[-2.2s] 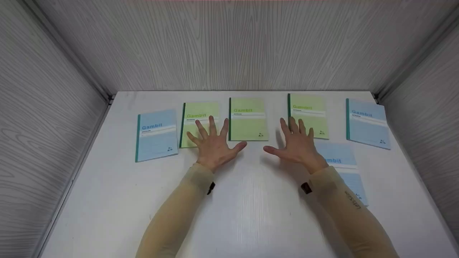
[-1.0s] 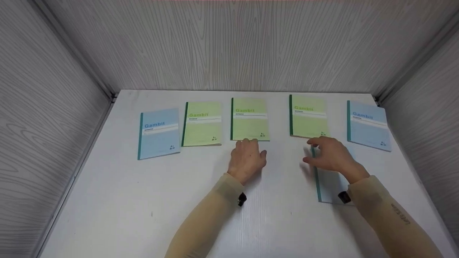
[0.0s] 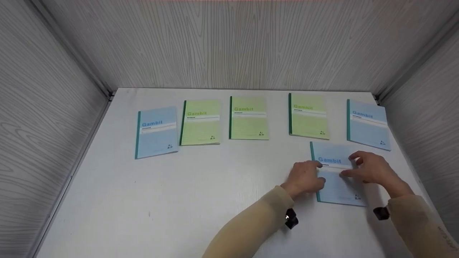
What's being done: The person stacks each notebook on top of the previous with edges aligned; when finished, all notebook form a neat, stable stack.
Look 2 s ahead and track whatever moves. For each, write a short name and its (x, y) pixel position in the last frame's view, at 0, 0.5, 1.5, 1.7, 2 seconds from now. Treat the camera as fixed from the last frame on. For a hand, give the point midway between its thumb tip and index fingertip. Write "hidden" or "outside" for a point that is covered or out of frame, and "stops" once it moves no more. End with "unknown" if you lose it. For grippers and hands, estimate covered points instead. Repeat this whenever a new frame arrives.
blue Gambit notebook: hidden (337, 172) (340, 159) (335, 156) (317, 149)

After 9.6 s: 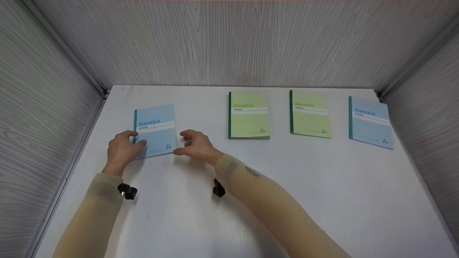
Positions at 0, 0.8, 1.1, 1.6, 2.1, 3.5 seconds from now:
blue Gambit notebook: hidden (152, 133) (150, 133) (154, 138) (182, 140) (250, 113)

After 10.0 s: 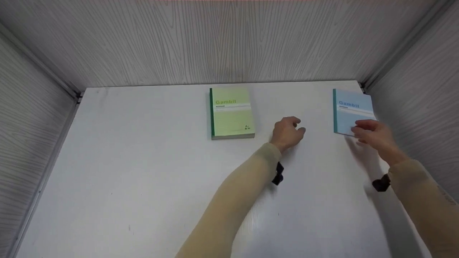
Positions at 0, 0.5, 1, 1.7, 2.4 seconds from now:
blue Gambit notebook: (354, 113) (353, 113) (341, 117) (329, 122) (322, 121)

